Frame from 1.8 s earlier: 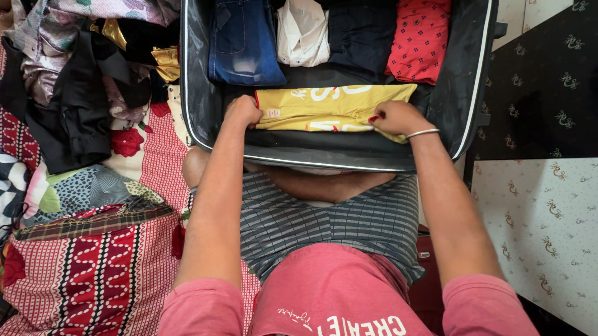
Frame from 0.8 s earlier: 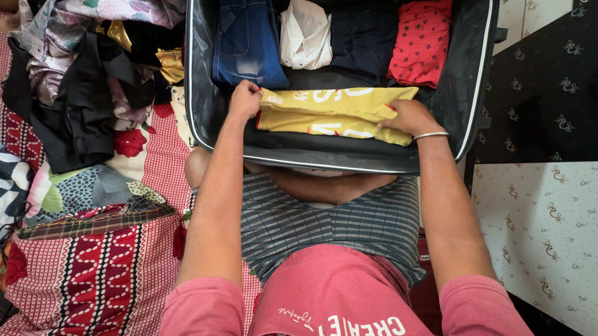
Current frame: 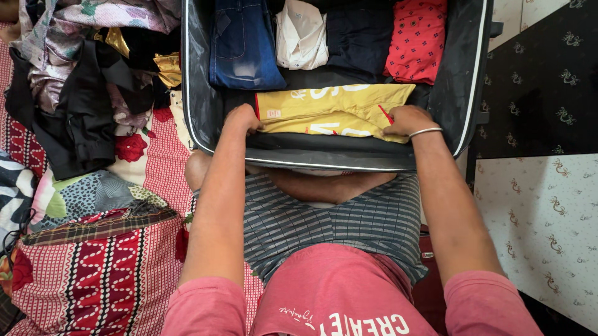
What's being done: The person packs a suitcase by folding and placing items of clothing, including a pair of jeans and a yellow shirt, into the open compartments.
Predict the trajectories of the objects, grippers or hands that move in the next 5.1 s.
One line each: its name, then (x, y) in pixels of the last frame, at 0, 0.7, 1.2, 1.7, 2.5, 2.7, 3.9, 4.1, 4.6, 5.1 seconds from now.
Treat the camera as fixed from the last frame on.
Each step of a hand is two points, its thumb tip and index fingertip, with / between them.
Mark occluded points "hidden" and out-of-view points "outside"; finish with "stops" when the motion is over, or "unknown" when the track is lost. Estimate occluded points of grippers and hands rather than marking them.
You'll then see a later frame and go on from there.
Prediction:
yellow T-shirt with red trim: (333, 110) (334, 123) stops
left hand: (264, 129)/(251, 130) (272, 117)/(255, 126) (265, 111)/(258, 108) (272, 125)/(258, 130) (262, 127)/(256, 132) (262, 108)/(247, 111) (271, 112)/(261, 111) (270, 113)/(261, 112) (270, 117)/(261, 113) (273, 116)/(266, 110)
right hand: (387, 135)/(394, 122) (384, 139)/(392, 126) (385, 123)/(392, 115) (387, 137)/(391, 128) (392, 140)/(393, 136) (395, 122)/(395, 121) (384, 133)/(384, 129) (400, 115)/(404, 112) (410, 94)/(411, 98) (381, 104)/(387, 93)

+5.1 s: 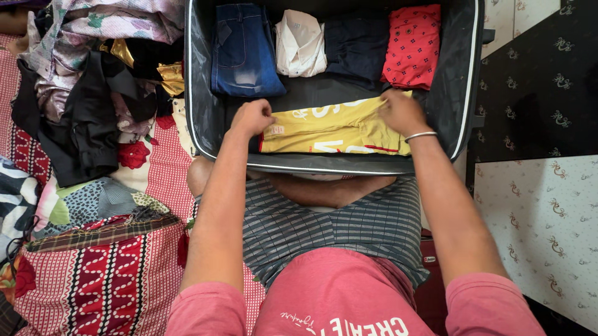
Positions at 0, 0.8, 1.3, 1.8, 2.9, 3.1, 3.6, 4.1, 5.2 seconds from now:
left hand: (274, 122)/(267, 117) (269, 120)/(254, 112) (263, 116)/(260, 113) (269, 113)/(262, 108) (275, 122)/(261, 123) (277, 128)/(262, 107) (267, 111)/(270, 107) (250, 121)/(251, 120) (279, 125)/(268, 125)
right hand: (380, 109)/(386, 98) (363, 119)/(367, 108) (342, 106)/(345, 102) (337, 110)/(338, 101) (332, 132)/(330, 120) (332, 131)/(332, 120) (333, 125)/(334, 120) (333, 127)/(334, 124) (320, 144)/(306, 128)

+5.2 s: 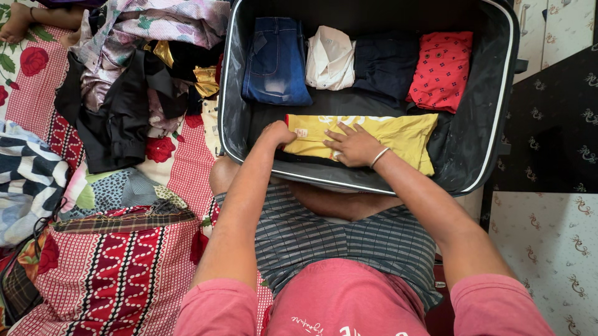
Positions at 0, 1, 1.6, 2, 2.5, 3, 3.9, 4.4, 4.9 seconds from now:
yellow T-shirt with red trim: (361, 141) (394, 145) (395, 143) (392, 142) (391, 142) (392, 143) (391, 144) (391, 144) (387, 141)
left hand: (298, 136)/(286, 135) (415, 136)/(405, 133) (364, 136)/(354, 134) (363, 154)/(354, 147) (359, 147)/(349, 136) (365, 145)/(352, 128) (363, 160)/(348, 144) (362, 175)/(348, 161) (348, 171)/(347, 164)
right hand: (337, 157)/(325, 141) (409, 115)/(405, 120) (412, 132)/(408, 126) (414, 134)/(421, 124) (417, 137)/(435, 126) (423, 133)/(431, 121) (414, 131)/(418, 120) (362, 130)/(370, 116) (353, 123)/(356, 120)

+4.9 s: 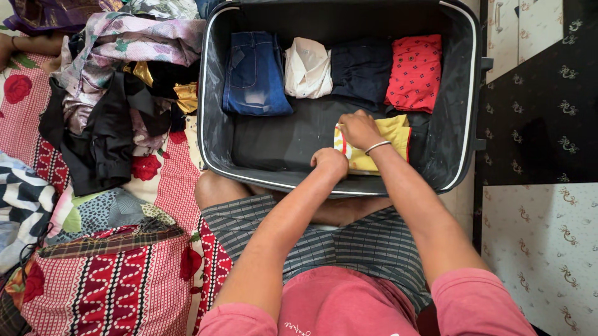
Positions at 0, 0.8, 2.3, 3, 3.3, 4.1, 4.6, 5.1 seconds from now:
yellow T-shirt with red trim: (374, 144) (376, 153) (387, 161) (359, 194) (359, 209) (380, 163) (397, 145) (401, 144)
left hand: (336, 176)/(336, 169) (342, 172)/(334, 170) (379, 167)/(373, 135) (348, 180)/(352, 163) (341, 198)/(350, 177) (365, 155)/(372, 137) (378, 139)/(358, 125) (390, 141)/(378, 127)
right hand: (338, 128)/(341, 124) (388, 157)/(395, 126) (440, 143)/(426, 132) (391, 184)/(391, 171) (388, 181)/(382, 167) (411, 155)/(415, 133) (431, 150)/(458, 127) (424, 156)/(425, 153)

